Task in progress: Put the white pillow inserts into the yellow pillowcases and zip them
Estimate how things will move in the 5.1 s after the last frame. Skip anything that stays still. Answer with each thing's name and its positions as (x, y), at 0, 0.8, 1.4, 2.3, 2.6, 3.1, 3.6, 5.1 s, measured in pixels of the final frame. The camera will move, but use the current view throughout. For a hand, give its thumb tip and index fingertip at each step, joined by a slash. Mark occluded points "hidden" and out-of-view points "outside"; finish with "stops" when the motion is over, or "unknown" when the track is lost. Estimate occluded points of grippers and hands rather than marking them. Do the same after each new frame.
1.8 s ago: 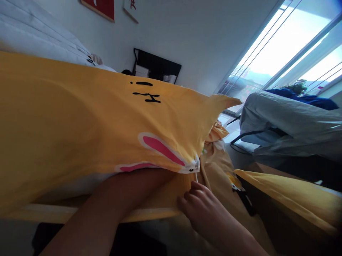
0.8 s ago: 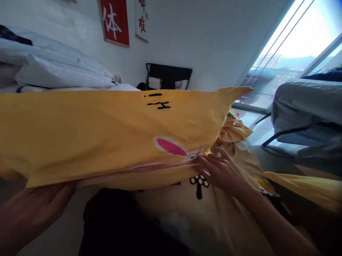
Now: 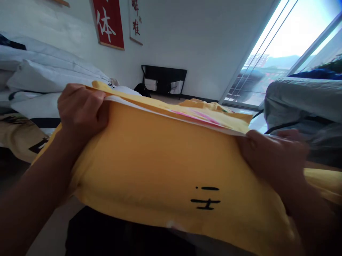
left hand: (106, 101)/(104, 94) (138, 131)/(137, 131) (137, 132)/(139, 127) (135, 127)/(133, 127) (136, 128)/(134, 128) (134, 130)/(133, 129) (136, 130)/(134, 130) (123, 132)/(124, 125)
right hand: (241, 135)/(246, 147) (200, 146)/(206, 153) (217, 151)/(218, 151) (205, 144)/(210, 144) (218, 140)/(215, 146) (215, 144)/(214, 146) (218, 143)/(218, 148) (216, 145)/(218, 149)

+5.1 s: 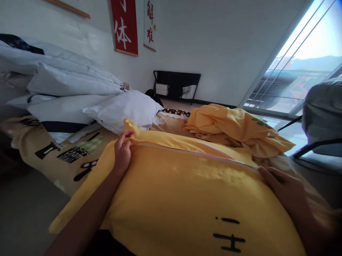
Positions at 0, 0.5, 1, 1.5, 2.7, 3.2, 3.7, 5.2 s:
pillow in yellow bunny-print pillowcase: (184, 199) (185, 199) (186, 199) (188, 202) (186, 193) (185, 192) stops
left hand: (130, 142)/(132, 134) (134, 147)/(137, 142) (136, 144)/(137, 144) (136, 143)/(134, 144) (263, 177)/(260, 180) (275, 177)/(268, 175) unknown
right hand: (257, 169)/(259, 175) (257, 170)/(259, 174) (259, 171)/(260, 174) (284, 167)/(270, 174) (275, 177)/(272, 177) (274, 179)/(269, 178) (272, 181)/(271, 183) (271, 181)/(271, 182)

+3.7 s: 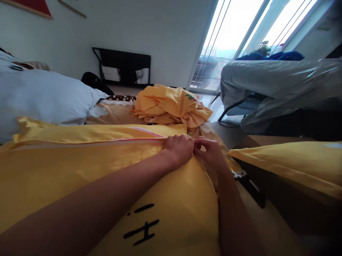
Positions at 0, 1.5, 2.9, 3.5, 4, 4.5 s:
pillow in yellow bunny-print pillowcase: (112, 193) (110, 195) (112, 201) (107, 207) (112, 206) (112, 206)
right hand: (191, 148)/(191, 149) (190, 147)/(191, 148) (183, 147)/(183, 148) stops

